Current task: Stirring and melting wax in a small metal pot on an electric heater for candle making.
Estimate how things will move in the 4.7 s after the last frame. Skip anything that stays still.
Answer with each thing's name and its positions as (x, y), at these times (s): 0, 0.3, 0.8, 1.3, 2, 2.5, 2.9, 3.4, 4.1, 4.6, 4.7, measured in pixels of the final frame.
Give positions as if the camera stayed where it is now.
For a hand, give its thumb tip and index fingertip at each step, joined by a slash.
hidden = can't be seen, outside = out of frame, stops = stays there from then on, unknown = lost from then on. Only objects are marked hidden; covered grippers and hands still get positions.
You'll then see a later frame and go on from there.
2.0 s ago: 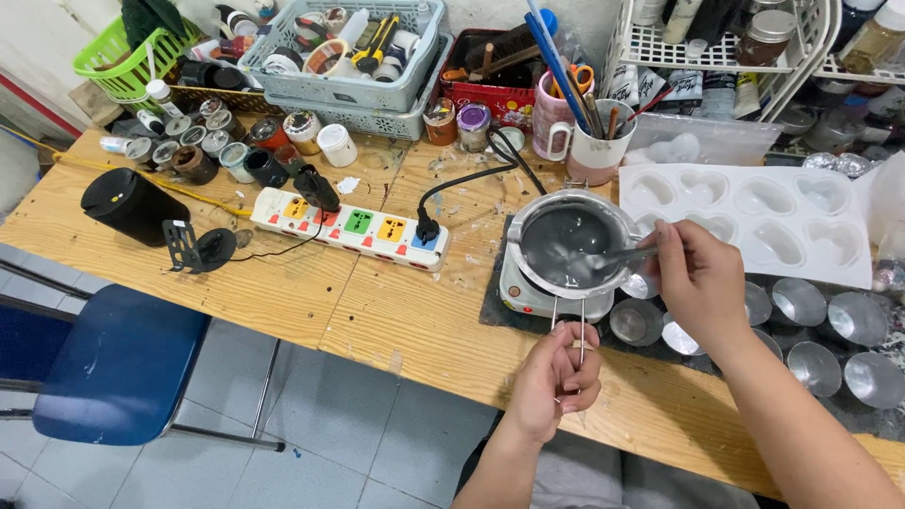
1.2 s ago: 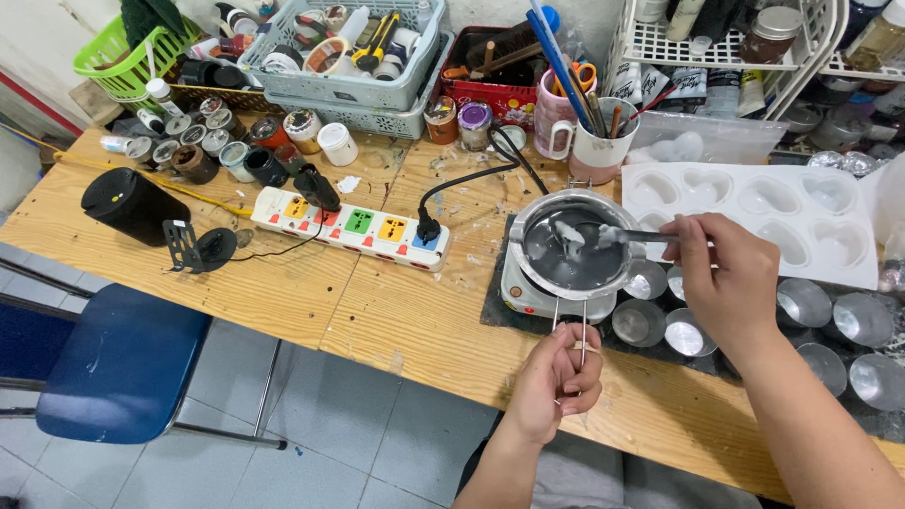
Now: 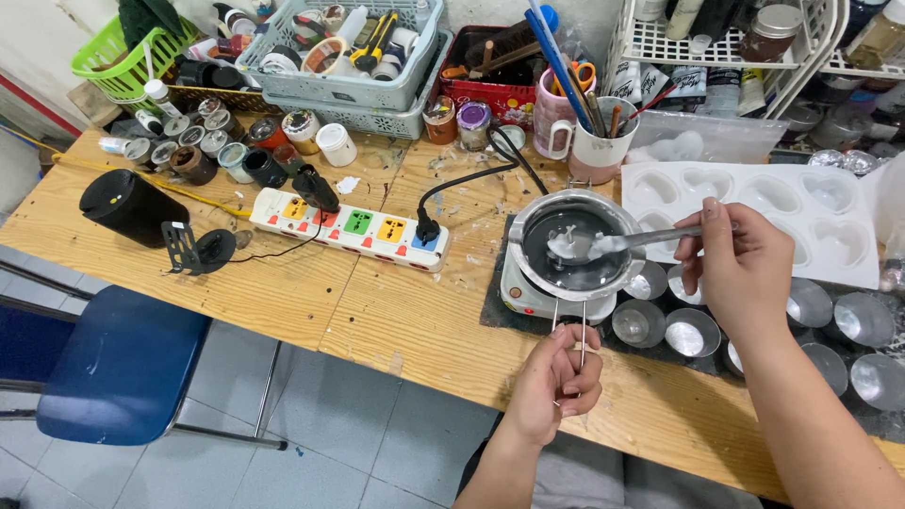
metal spoon: (632, 240) (637, 235) (646, 226) (617, 250) (602, 245) (605, 270) (603, 271) (611, 265) (660, 260) (652, 258) (663, 259)
right hand: (709, 203)/(682, 229) (706, 205)/(682, 230) (720, 202)/(694, 223) (648, 227)/(641, 236) (667, 220)/(644, 237) (665, 263)/(646, 267) (662, 270)/(645, 271) (683, 250)/(657, 263) (755, 239)/(717, 256) (739, 233)/(703, 254) (760, 234)/(721, 254)

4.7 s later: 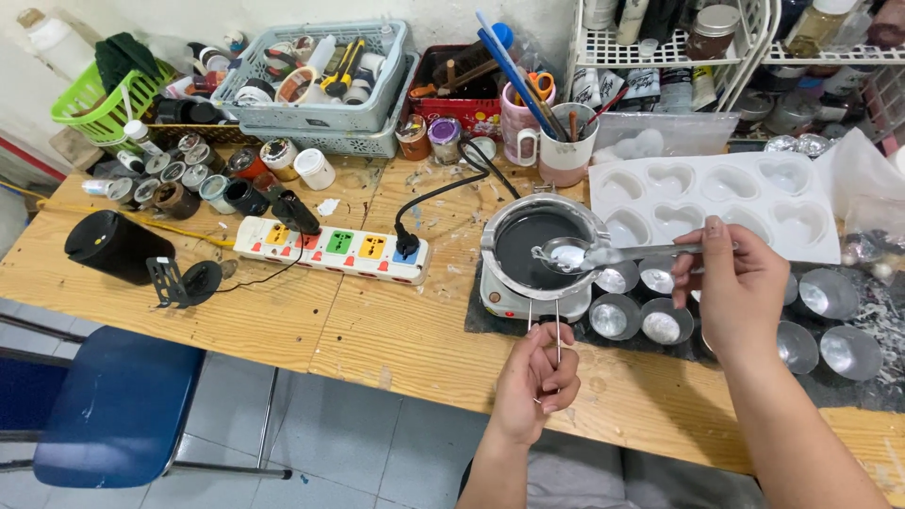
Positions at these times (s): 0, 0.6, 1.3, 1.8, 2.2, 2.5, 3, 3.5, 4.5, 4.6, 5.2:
metal spoon: (629, 253) outside outside (876, 297) (585, 233) (578, 248) (591, 242) (600, 238) (588, 274) (589, 274) (591, 258)
right hand: (714, 222)/(681, 244) outside outside outside (612, 231)/(615, 228) (615, 220)/(601, 238) (659, 206)/(635, 229) (646, 241)/(637, 241) (658, 258)/(632, 271) (660, 258)/(635, 269) (623, 257)/(615, 255)

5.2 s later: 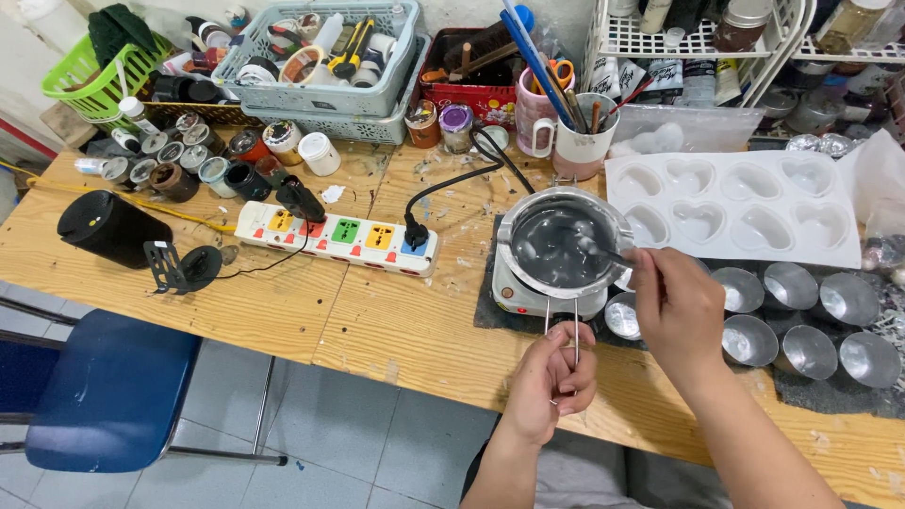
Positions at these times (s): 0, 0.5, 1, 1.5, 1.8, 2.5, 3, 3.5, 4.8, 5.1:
metal spoon: (605, 254) (594, 259) (613, 241) (602, 244) (597, 255) (612, 237) (614, 230) (612, 254) (618, 254) (613, 270)
right hand: (640, 254)/(630, 252) (662, 236)/(633, 253) (671, 228)/(650, 238) (636, 244)/(628, 244) (655, 229)/(629, 246) (640, 219)/(633, 226) (675, 207)/(655, 225) (645, 240)/(635, 247) (646, 256)/(651, 256) (658, 251)/(640, 268)

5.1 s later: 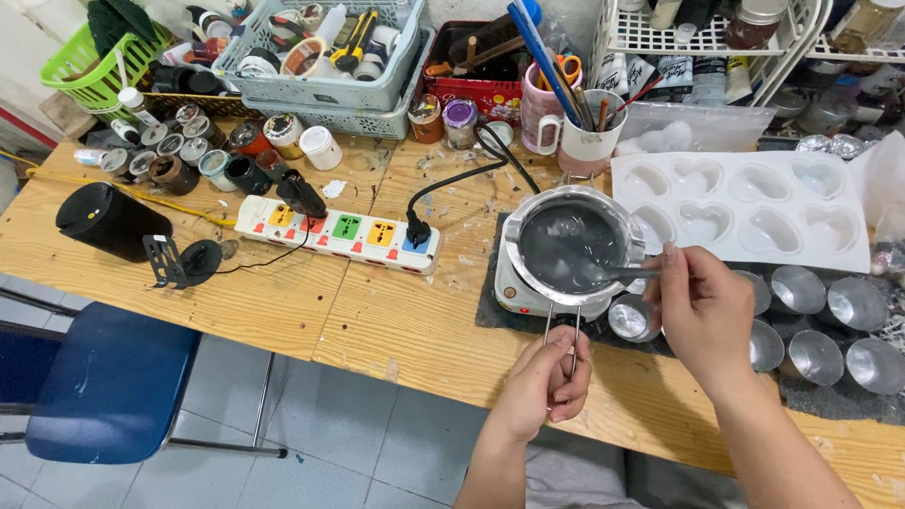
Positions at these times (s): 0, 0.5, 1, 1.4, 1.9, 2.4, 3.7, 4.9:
metal spoon: (619, 271) (617, 253) (641, 243) (639, 234) (613, 265) (607, 268) (606, 289) (596, 294)
right hand: (665, 252)/(646, 269) (687, 228)/(658, 245) (716, 205)/(689, 229) (691, 237)/(681, 243) (635, 255)/(629, 260) (676, 251)/(649, 266) (661, 298)/(646, 298) (643, 313)/(636, 315)

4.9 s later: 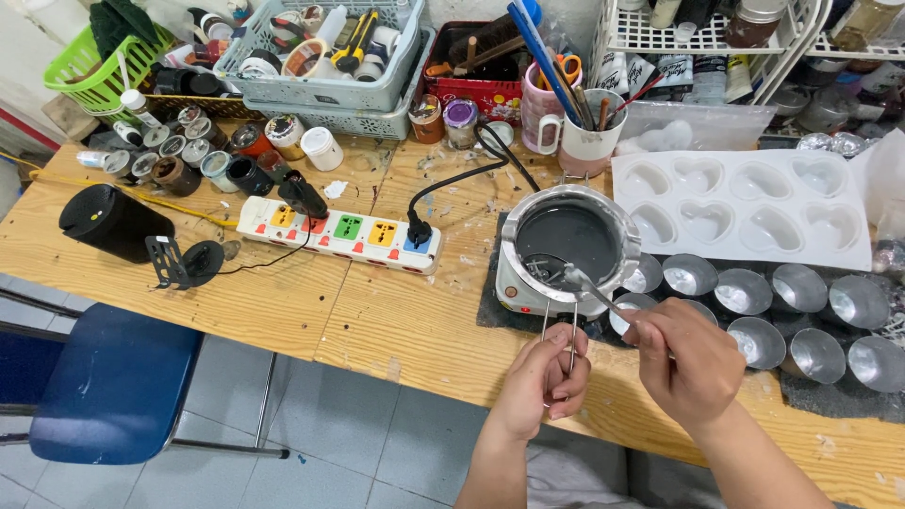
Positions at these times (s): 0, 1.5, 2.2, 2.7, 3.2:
metal spoon: (595, 293) (705, 270) outside outside (673, 265)
left hand: (558, 333)/(580, 353) (552, 331)/(576, 350) (540, 329)/(562, 348) (543, 331)/(567, 351) (553, 338)/(575, 356)
right hand: (643, 312)/(636, 314) (830, 264)/(783, 277) outside outside (791, 255)/(744, 264)

